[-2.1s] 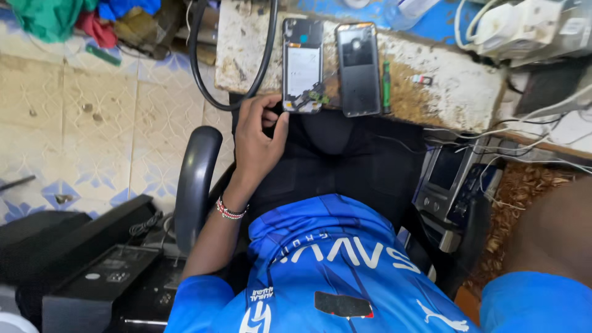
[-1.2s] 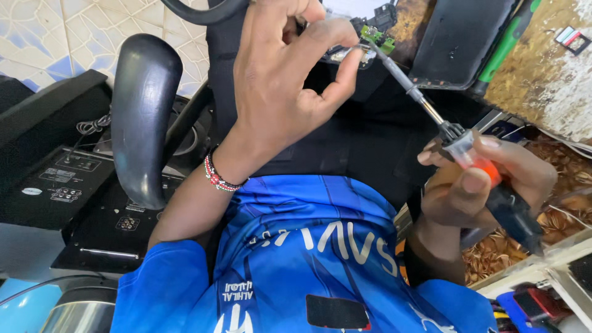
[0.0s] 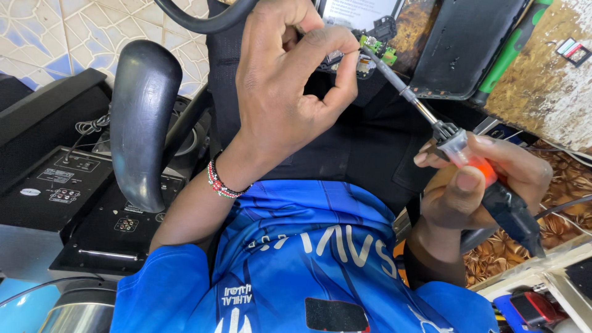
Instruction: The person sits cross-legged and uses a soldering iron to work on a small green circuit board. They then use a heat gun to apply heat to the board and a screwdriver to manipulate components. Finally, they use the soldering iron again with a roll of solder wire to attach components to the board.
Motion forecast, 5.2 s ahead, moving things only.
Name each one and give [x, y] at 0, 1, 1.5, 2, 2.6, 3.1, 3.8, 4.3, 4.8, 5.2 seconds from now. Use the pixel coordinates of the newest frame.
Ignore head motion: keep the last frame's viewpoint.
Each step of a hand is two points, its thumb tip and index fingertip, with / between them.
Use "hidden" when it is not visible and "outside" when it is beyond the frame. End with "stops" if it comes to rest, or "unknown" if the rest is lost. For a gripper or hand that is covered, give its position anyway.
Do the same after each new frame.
soldering iron: [454, 146] [474, 150] [472, 149] [465, 149] [459, 144] stops
black plastic phone speaker module: [370, 35] [358, 43] [358, 42] [363, 34] stops
left hand: [343, 46]/[347, 53] [361, 66]/[350, 47] [350, 38]/[348, 43] [319, 57]/[332, 61] [351, 52]/[353, 51] [347, 51]/[350, 51] [347, 51]/[347, 51] [346, 48]/[353, 47] stops
right hand: [469, 186]/[483, 153] [496, 189]/[504, 155] [493, 190]/[503, 155] [489, 186]/[494, 153] [478, 184]/[491, 150] [478, 183]/[487, 149] stops

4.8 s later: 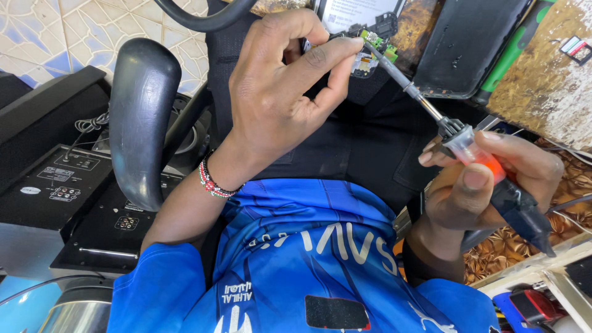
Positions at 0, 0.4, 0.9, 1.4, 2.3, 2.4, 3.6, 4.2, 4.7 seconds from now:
soldering iron: [461, 142] [458, 143] [478, 151] [486, 152] [491, 153] [493, 154] [505, 160] [509, 161] [517, 175]
small green circuit board: [379, 45] [379, 46] [377, 47] [380, 41] [380, 41] [380, 41] [400, 31] [384, 111] [373, 160]
black plastic phone speaker module: [365, 31] [365, 31] [365, 31] [365, 31] [358, 28] [359, 23] outside outside [362, 10]
left hand: [347, 45]/[354, 46] [346, 45]/[356, 43] [345, 45]/[356, 43] [340, 53]/[344, 51] [337, 44]/[334, 19] [337, 39]/[333, 14] [366, 28]/[386, 26] [382, 27]/[392, 47] [361, 163]/[361, 155]
right hand: [476, 185]/[490, 147] [476, 181]/[487, 150] [493, 194]/[512, 160] [504, 194]/[516, 156] [510, 197]/[518, 162] [511, 201]/[517, 164] [524, 204]/[527, 169] [528, 205]/[532, 169] [534, 223]/[537, 180]

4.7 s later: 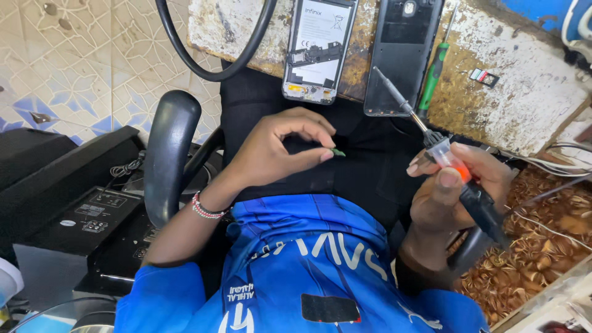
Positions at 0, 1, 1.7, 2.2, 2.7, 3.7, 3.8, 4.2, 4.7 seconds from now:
soldering iron: [440, 152] [581, 286] hidden hidden hidden hidden hidden hidden hidden
small green circuit board: [338, 153] [318, 111] [330, 138] [349, 152] [353, 142] [320, 160] [319, 159] [318, 159] [331, 157]
black phone back cover: [402, 51] [402, 51] [402, 51] [402, 51] [407, 49] [361, 20] [357, 15] outside [350, 15]
left hand: [332, 160]/[331, 153] [309, 117]/[309, 108] [320, 143]/[322, 132] [338, 159]/[338, 146] [345, 147]/[344, 138] [315, 169]/[318, 161] [313, 167]/[316, 159] [312, 167]/[315, 159] [323, 166]/[326, 156]
right hand: [452, 180]/[461, 157] [587, 329]/outside unknown

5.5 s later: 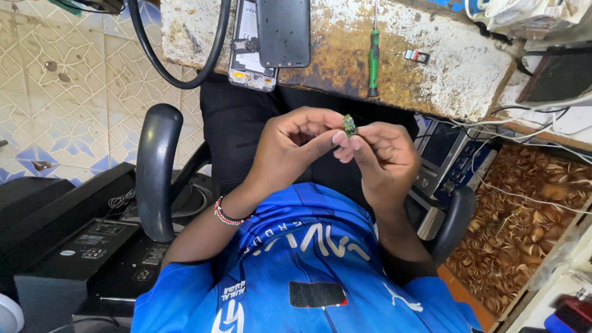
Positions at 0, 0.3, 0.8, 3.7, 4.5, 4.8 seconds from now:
small green circuit board: [350, 125] [343, 121] hidden hidden [347, 77] [347, 77]
green screwdriver: [374, 61] [374, 61] [381, 58] [449, 78] stops
black heat gun with hose: hidden hidden hidden outside [272, 196] [261, 196]
left hand: [345, 141]/[346, 124] [340, 125]/[341, 119] [352, 73]/[342, 77] [264, 135]/[268, 132] [225, 212]/[309, 158] [320, 208]/[301, 172]
right hand: [356, 145]/[361, 136] [356, 133]/[359, 128] [381, 89]/[383, 72] outside [275, 204]/[245, 214] [287, 216]/[234, 211]

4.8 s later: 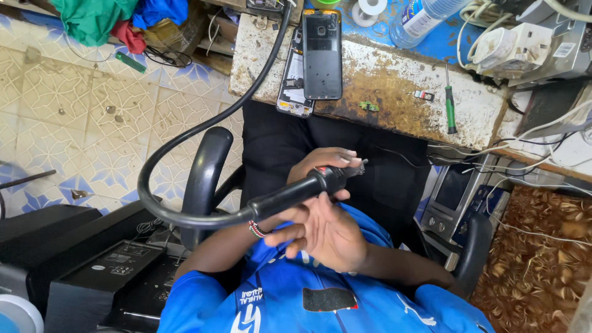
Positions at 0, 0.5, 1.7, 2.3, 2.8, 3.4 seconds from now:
black phone back cover: [322, 55] [322, 55] [322, 55] [322, 55] [324, 57] [343, 57]
black heat gun with hose: [303, 190] [281, 163] [270, 167] [267, 166] [269, 160] [270, 162]
clear plastic bottle: [424, 18] [424, 18] [456, 9] [451, 6] stops
white spool of solder wire: [370, 8] [370, 8] [370, 8] outside hidden hidden
left hand: [353, 200]/[338, 168] [311, 180]/[308, 160] [302, 188]/[301, 166] [300, 189]/[302, 167] [301, 180]/[302, 159] [300, 182]/[301, 161]
right hand: [324, 207]/[278, 206] [328, 160]/[318, 169] [441, 21]/[463, 23] outside [344, 57]/[352, 65] [363, 56]/[364, 62]

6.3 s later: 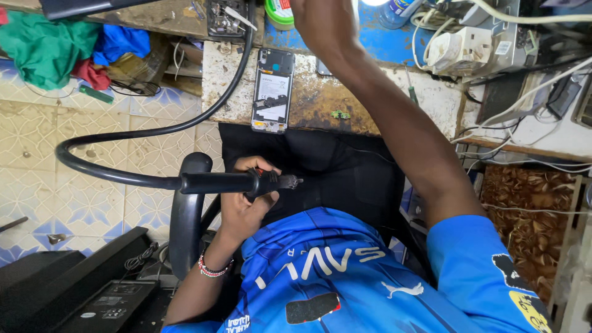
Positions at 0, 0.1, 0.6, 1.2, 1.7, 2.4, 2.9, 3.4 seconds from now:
black heat gun with hose: [237, 182] [239, 184] [254, 188] [270, 165] [346, 88] [373, 92] stops
small metal block: hidden [311, 24] [336, 87] [339, 97] hidden hidden hidden hidden
metal tweezers: hidden hidden hidden [389, 122] [373, 145] [352, 142] stops
left hand: [276, 197]/[270, 175] [278, 197]/[271, 175] [292, 205]/[288, 182] [313, 183]/[288, 156] [370, 107]/[349, 93] [376, 106]/[368, 90] stops
right hand: [303, 2]/outside [308, 40]/[314, 38] [332, 99]/[349, 100] [411, 102]/[383, 107] [377, 161]/[369, 147] [357, 154]/[347, 161] stops

